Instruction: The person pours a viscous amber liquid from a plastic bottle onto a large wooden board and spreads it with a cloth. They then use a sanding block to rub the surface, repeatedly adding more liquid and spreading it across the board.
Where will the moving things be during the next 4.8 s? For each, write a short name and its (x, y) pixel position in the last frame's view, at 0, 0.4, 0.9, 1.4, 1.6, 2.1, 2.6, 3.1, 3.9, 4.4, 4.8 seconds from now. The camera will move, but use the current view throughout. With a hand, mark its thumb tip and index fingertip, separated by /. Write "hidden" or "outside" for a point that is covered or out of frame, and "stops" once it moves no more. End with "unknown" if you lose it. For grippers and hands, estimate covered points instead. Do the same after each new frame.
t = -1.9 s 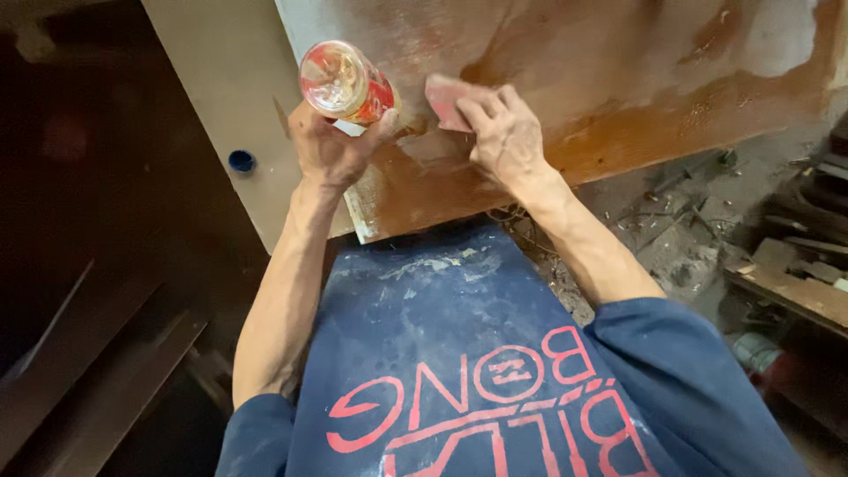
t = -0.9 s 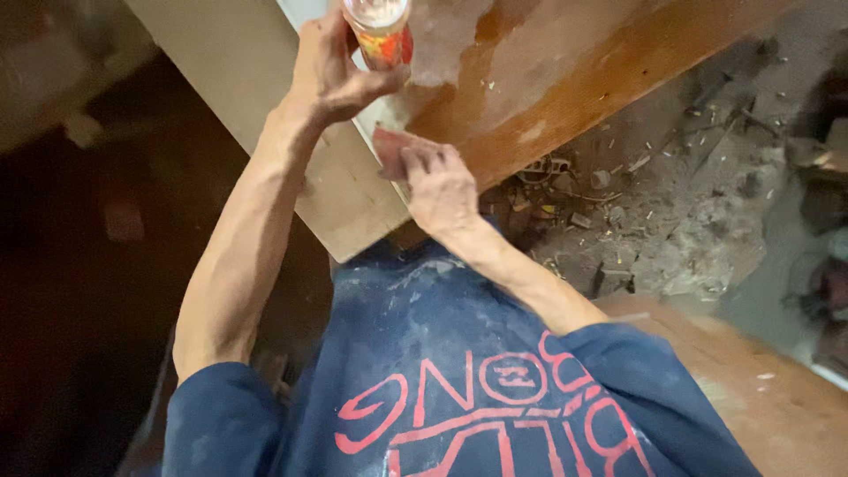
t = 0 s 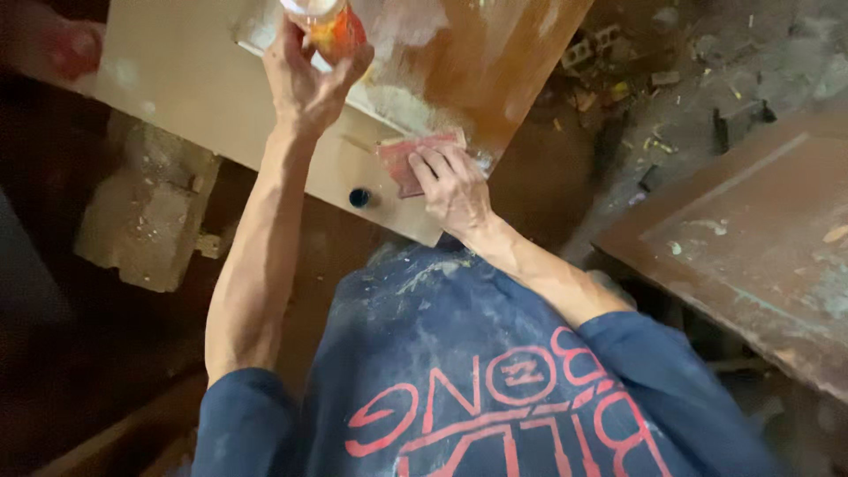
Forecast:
plastic bottle with red label: (331, 27) (328, 24) (334, 43) (343, 23) (362, 2) outside outside outside outside outside outside
flat red scraper card: (417, 162) (432, 146) (441, 174) (460, 166) (431, 154) (384, 107) (388, 147) (456, 198) (423, 118) (319, 84) (332, 61)
left hand: (365, 47)/(322, 1) (363, 57)/(329, 10) (361, 79)/(351, 41) (368, 60)/(356, 14) (381, 48)/outside (355, 27)/outside (349, 34)/outside (351, 46)/(356, 3) (329, 20)/outside unknown
right hand: (431, 169)/(419, 146) (435, 165)/(432, 140) (454, 199)/(448, 175) (453, 195)/(454, 166) (437, 175)/(438, 149) (383, 148)/(380, 111) (391, 166)/(389, 138) (456, 218)/(461, 197) (398, 157)/(426, 133) (324, 123)/(318, 79) (342, 105)/(341, 62)

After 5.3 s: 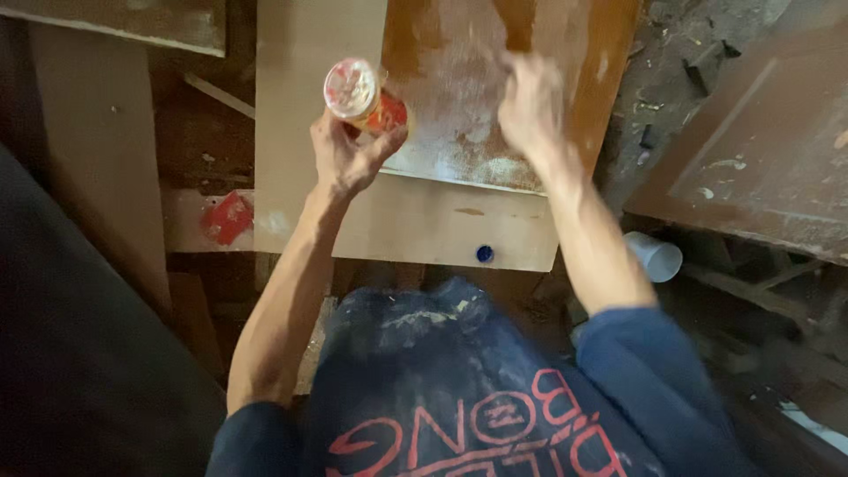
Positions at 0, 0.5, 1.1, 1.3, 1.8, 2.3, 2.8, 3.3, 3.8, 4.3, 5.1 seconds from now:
plastic bottle with red label: (368, 103) (313, 158) (430, 59) (468, 41) (493, 21) (527, 30) (516, 42) (519, 49) outside (572, 10) (576, 31)
flat red scraper card: (501, 61) (400, 118) (530, 119) (553, 147) (550, 151) (541, 154) (532, 154) (529, 158) (537, 161) (572, 143) outside
left hand: (402, 129)/(376, 89) (350, 171)/(318, 140) (459, 92)/(427, 47) (494, 62)/(470, 19) (524, 45)/outside (535, 88)/(519, 0) (531, 88)/(511, 18) (530, 90)/(500, 17) (587, 32)/outside (572, 44)/outside (548, 88)/(505, 26)
right hand: (512, 87)/(485, 63) (435, 133)/(412, 120) (538, 149)/(534, 128) (559, 165)/(558, 146) (556, 170)/(557, 160) (551, 172)/(551, 159) (542, 174)/(544, 162) (539, 176)/(540, 164) (547, 177)/(549, 165) (583, 154)/(585, 145) outside

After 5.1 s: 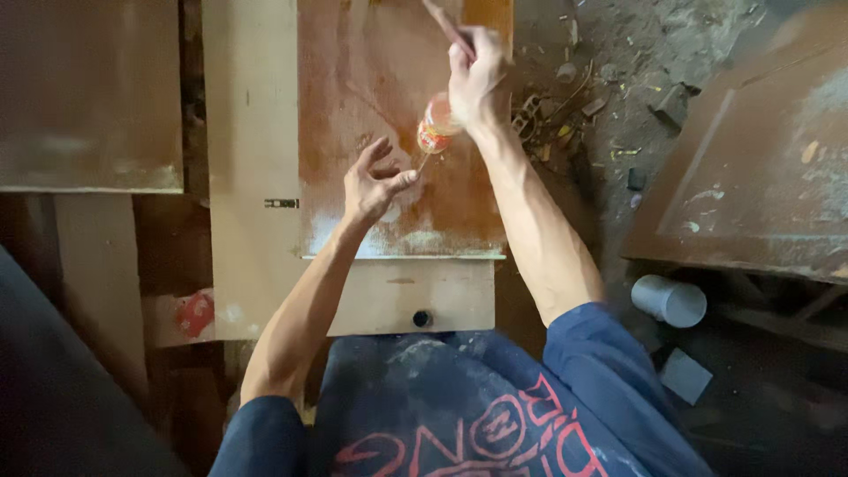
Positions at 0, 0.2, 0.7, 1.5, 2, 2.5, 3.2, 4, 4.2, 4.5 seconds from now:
plastic bottle with red label: (436, 125) (417, 133) (446, 117) stops
flat red scraper card: (448, 27) (469, 35) (485, 53) (519, 135) (398, 182) (366, 179) (327, 175) (339, 217) (348, 205) (386, 214)
left hand: (420, 172)/(384, 131) (429, 161)/(398, 115) (454, 139)/(434, 85) (456, 151)/(420, 73) (282, 165)/(288, 145) (253, 322)/(260, 309) (295, 305)/(283, 298) (307, 312)/(295, 302) (307, 277)/(297, 268) (314, 159)/(308, 142)
right hand: (463, 40)/(461, 38) (467, 34)/(467, 29) (488, 58)/(490, 50) (517, 151)/(522, 148) (409, 194)/(409, 189) unknown

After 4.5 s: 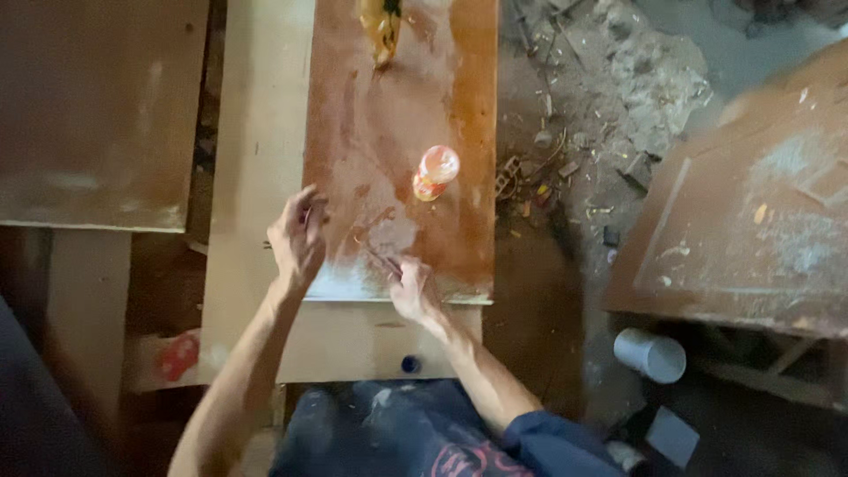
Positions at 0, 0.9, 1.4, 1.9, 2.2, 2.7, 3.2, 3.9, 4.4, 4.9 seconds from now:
flat red scraper card: (380, 260) (384, 262) (375, 258) (379, 204) (419, 57) (387, 56) (370, 99) (347, 280) (338, 261) (330, 243)
amber bottle with black tape: (382, 27) (382, 27) outside outside (306, 8) (309, 56) (298, 96) (305, 210) (267, 204) (240, 230)
left hand: (318, 206)/(313, 191) (411, 23)/outside outside (367, 19)/outside (335, 43)/(308, 23) (321, 86)/(296, 59) (308, 109)/(275, 80) (310, 219)/(298, 198) (290, 242)/(274, 210) (270, 254)/(253, 233)
right hand: (392, 271)/(385, 259) (387, 275)/(392, 269) (380, 270)/(381, 268) (376, 218)/(379, 225) (423, 78)/(424, 74) (406, 71)/(393, 61) (385, 107)/(374, 105) (369, 280)/(355, 267) (368, 189)/(355, 185) (345, 249)/(334, 246)

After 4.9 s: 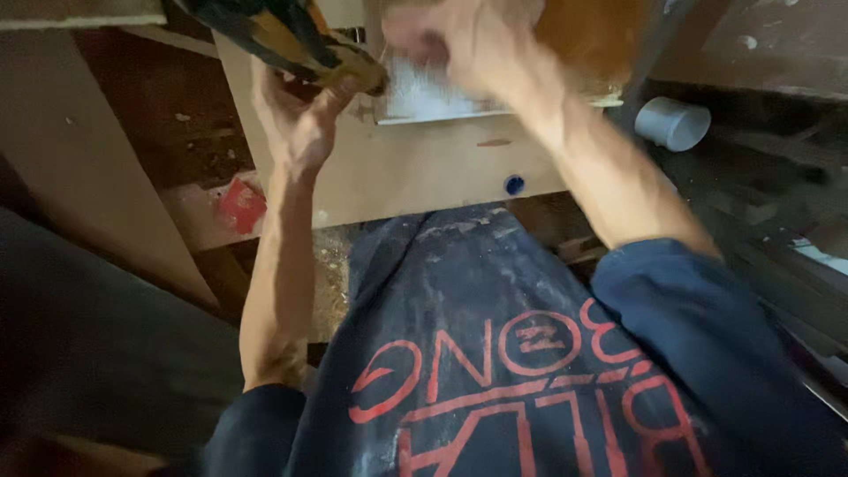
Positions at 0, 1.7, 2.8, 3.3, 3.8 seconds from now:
flat red scraper card: (417, 42) (419, 127) (450, 117) (452, 102) (431, 92)
amber bottle with black tape: (285, 33) hidden hidden (408, 31) (363, 55)
right hand: (444, 51)/(424, 47) (432, 140)/(414, 117) (467, 134)/(459, 107) (469, 134)/(465, 89) (430, 136)/(429, 106)

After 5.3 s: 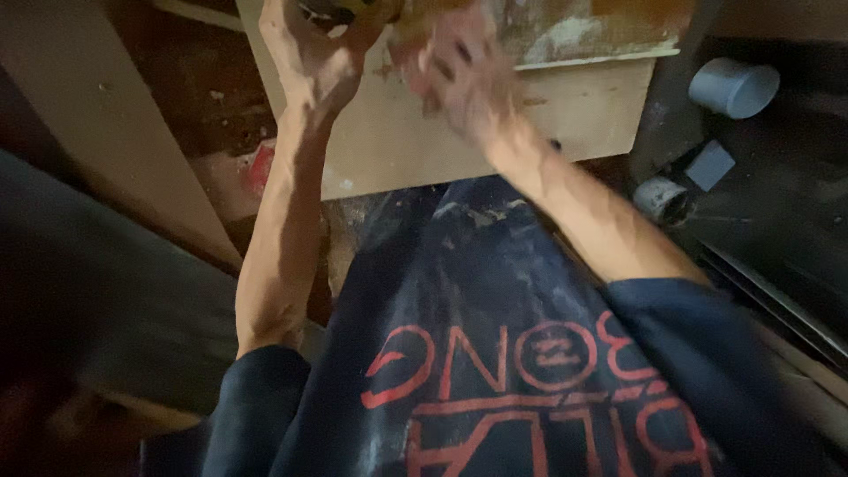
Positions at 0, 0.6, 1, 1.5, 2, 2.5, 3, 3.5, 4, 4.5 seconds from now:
flat red scraper card: (427, 56) (431, 71) (415, 46) (525, 98) (498, 94) (480, 88) (429, 112) (427, 122) (522, 90) (601, 70)
amber bottle with black tape: (342, 11) (306, 5) outside outside outside outside (336, 6) (336, 10) outside outside
left hand: (380, 7)/outside (356, 15)/outside outside (456, 28)/outside (470, 24)/outside (424, 33)/(412, 19) (406, 33)/(380, 11) (400, 36)/(379, 23) (435, 34)/(418, 16) (537, 51)/(526, 18)
right hand: (450, 85)/(431, 59) (455, 79)/(437, 48) (431, 52)/(417, 25) (531, 111)/(536, 84) (499, 127)/(494, 95) (473, 129)/(465, 97) (434, 137)/(423, 111) (424, 146)/(414, 119) (497, 132)/(501, 100) (588, 100)/(589, 68)

